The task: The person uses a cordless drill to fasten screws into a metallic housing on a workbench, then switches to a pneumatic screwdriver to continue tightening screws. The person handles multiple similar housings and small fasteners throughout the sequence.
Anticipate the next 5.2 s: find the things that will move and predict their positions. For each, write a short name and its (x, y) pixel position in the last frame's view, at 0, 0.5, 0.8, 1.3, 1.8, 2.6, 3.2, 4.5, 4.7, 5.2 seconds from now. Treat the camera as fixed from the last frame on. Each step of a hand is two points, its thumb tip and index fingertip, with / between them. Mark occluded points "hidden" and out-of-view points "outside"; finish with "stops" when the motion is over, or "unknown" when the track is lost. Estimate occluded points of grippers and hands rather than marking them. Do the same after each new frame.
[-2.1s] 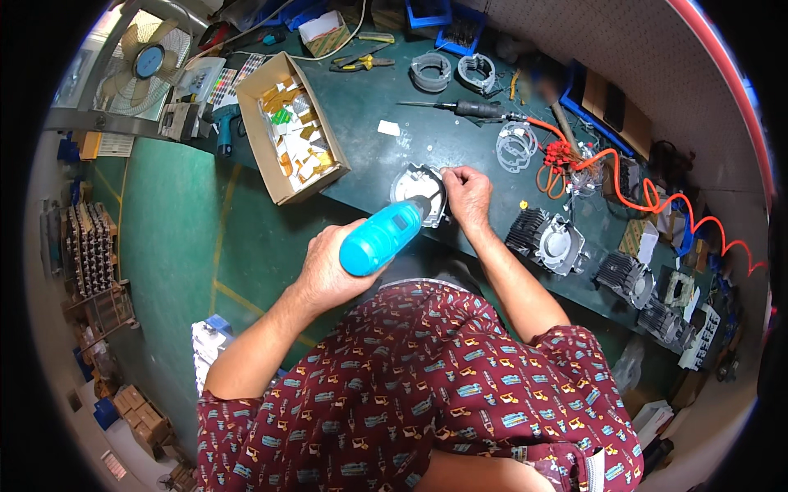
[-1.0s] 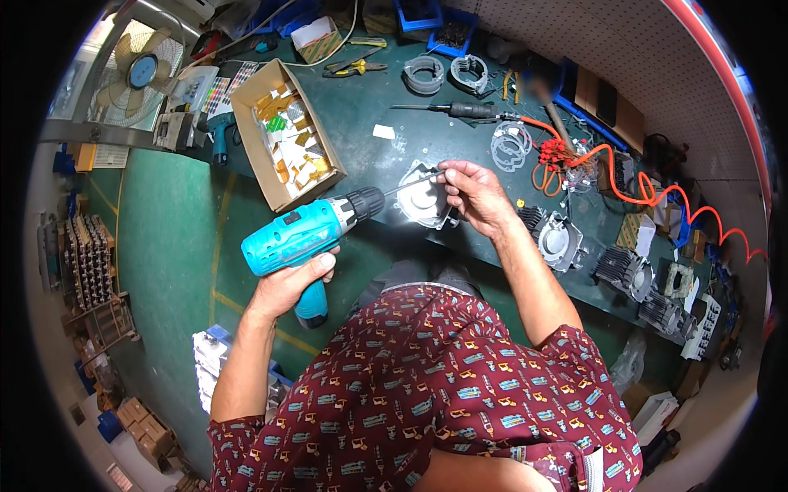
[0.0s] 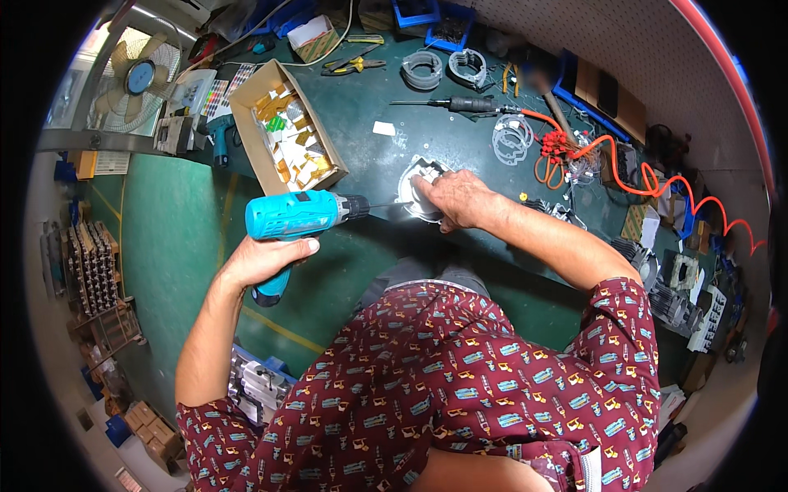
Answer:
teal cordless drill: (298, 216) (322, 208) (369, 238) (374, 245) (321, 239) (305, 233) (305, 246) (337, 184) (333, 187) (321, 191)
left hand: (315, 247)/(314, 228) (338, 242)/(346, 212) (348, 258)/(351, 238) (354, 258)/(351, 243) (345, 265)/(336, 243) (334, 256)/(332, 241) (330, 267)/(323, 248) (344, 215)/(352, 190) (331, 219)/(347, 196) (323, 232)/(344, 202)
right hand: (448, 227)/(421, 180) (448, 226)/(425, 188) (448, 227)/(422, 186) (442, 226)/(415, 185) (460, 177)/(458, 173) (451, 176)/(441, 168) (455, 171)/(456, 152) (427, 192)/(436, 162) (451, 188)/(462, 163) (651, 230)/(651, 228)

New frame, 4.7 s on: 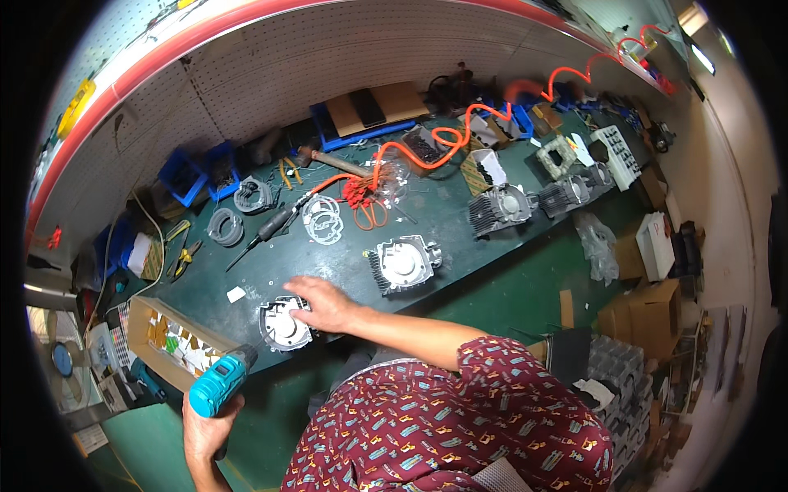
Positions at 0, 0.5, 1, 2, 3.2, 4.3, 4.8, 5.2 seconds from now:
teal cordless drill: (218, 383) (211, 392) (248, 387) (300, 386) (249, 422) (287, 360) (186, 322) (215, 276)
left hand: (234, 403)/(230, 381) (233, 417)/(227, 390) (282, 393)/(260, 385) (337, 385)/(317, 374) (279, 424)/(268, 412) (287, 392)/(277, 381) (212, 348)/(194, 329) (231, 295)/(212, 290)
right hand: (298, 308)/(291, 282) (491, 164)/(490, 163) (483, 194)/(477, 190) (405, 189)/(398, 184) (302, 311)/(286, 308) (295, 307)/(283, 293) (294, 309)/(284, 295) (309, 311)/(304, 294)

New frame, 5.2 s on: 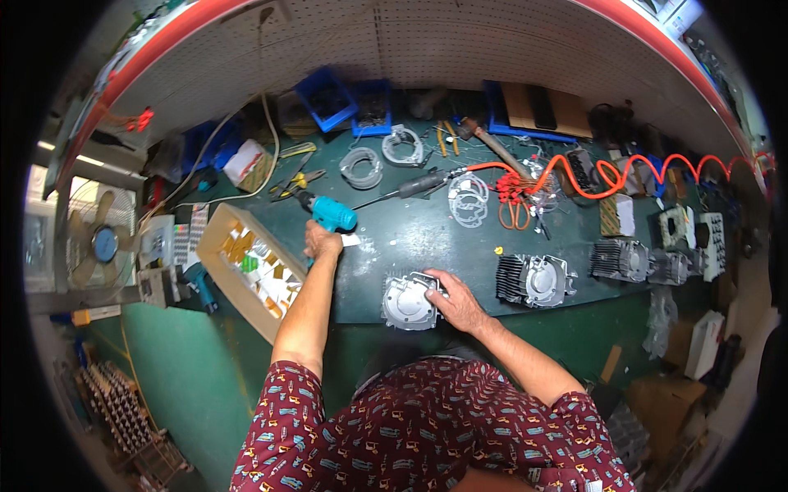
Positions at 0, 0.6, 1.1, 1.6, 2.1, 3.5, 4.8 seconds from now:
teal cordless drill: (330, 214) (332, 240) stops
black pneumatic screwdriver with orange coiled hose: (420, 186) (424, 185) (447, 197) (428, 196) (478, 256) (445, 294) (477, 270)
left hand: (336, 236)/(314, 223) (410, 196)/(413, 182) (429, 212)/(429, 181) (407, 219)/(393, 198) (433, 266)/(423, 228) (452, 254)/(438, 239) (477, 253)/(478, 243)
right hand: (431, 293)/(429, 272) (424, 300)/(424, 276) (424, 289)/(426, 267) (414, 280)/(416, 260) (411, 276)/(412, 259) (455, 259)/(456, 241) (451, 260)/(448, 244)

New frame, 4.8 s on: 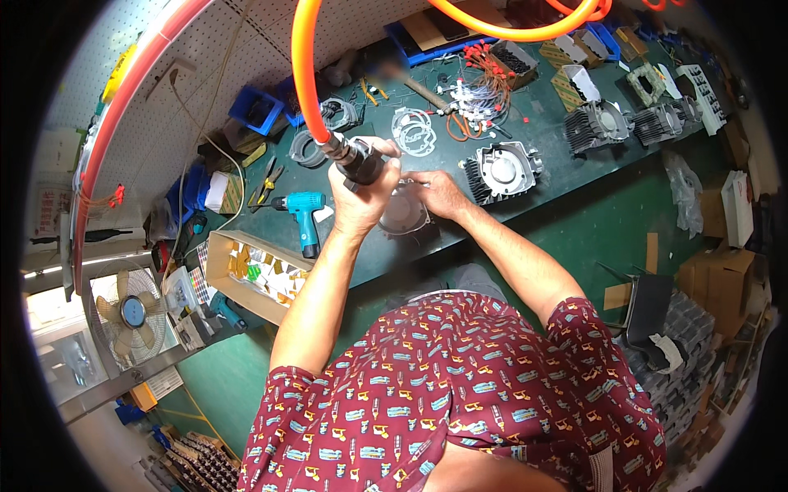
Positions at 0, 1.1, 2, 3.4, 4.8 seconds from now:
black pneumatic screwdriver with orange coiled hose: (361, 164) (333, 252) (331, 248) (322, 227) (401, 221)
left hand: (394, 160)/(387, 149) (370, 233)/(348, 223) (369, 225)/(353, 214) (357, 212)/(341, 200) (425, 215)/(421, 198)

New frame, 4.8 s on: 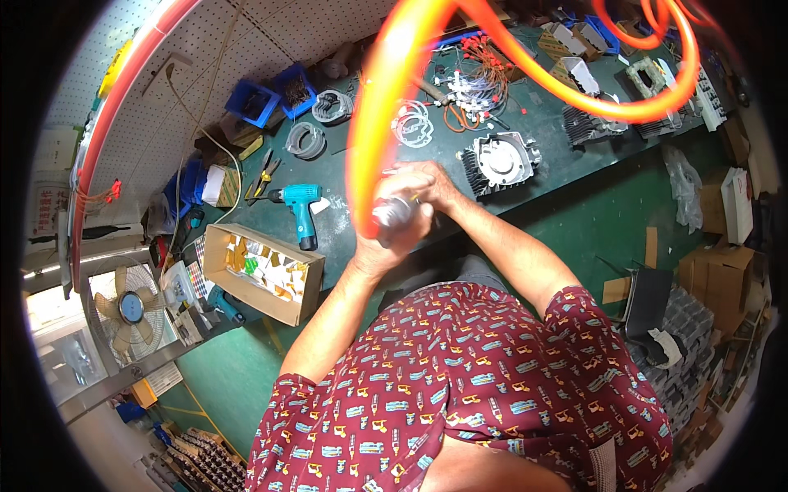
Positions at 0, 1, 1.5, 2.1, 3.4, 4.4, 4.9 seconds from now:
black pneumatic screwdriver with orange coiled hose: (396, 213) (353, 167) (460, 126) (473, 134) (495, 95) (509, 211) (508, 224)
left hand: (422, 206)/(418, 188) (399, 160)/(379, 134) (480, 111)/(464, 100) (491, 114)/(475, 107) (521, 100)/(516, 98) (517, 179)/(504, 174) (515, 193)/(498, 189)
right hand: (398, 178)/(391, 170) (419, 184)/(421, 158) (513, 155)/(515, 124) (506, 165)/(502, 134) (502, 167)/(499, 136) (512, 173)/(497, 137) (513, 175)/(498, 136)

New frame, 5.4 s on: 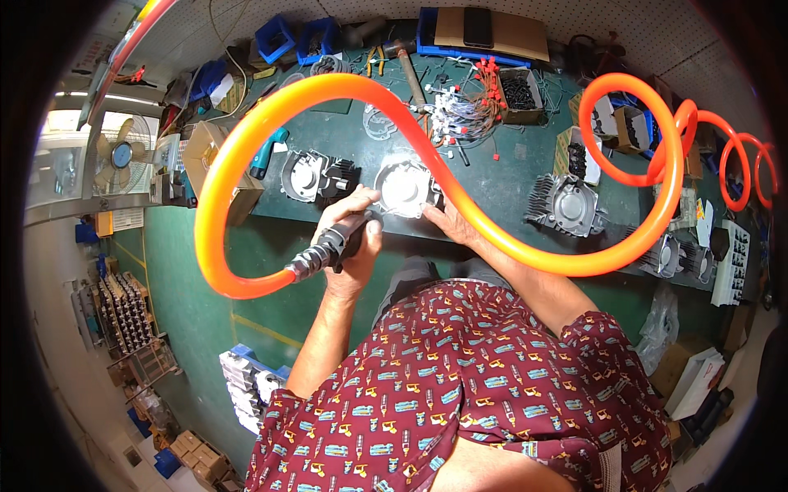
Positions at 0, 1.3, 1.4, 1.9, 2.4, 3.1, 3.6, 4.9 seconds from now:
black pneumatic screwdriver with orange coiled hose: (342, 240) (321, 201) (333, 201) (371, 160) (374, 163) (390, 190) (385, 189) (430, 198)
left hand: (376, 221)/(364, 202) (357, 183)/(348, 171) (363, 183)/(354, 171) (403, 163)/(397, 149) (408, 160)/(402, 144) (431, 196)/(419, 180) (427, 195)/(415, 174) (456, 204)/(453, 190)
right hand: (425, 210)/(435, 167) (433, 206)/(443, 165) (438, 205)/(448, 165) (449, 206)/(458, 166) (450, 205)/(459, 166) (448, 206)/(459, 166) (447, 207)/(458, 166) (441, 205)/(452, 163)

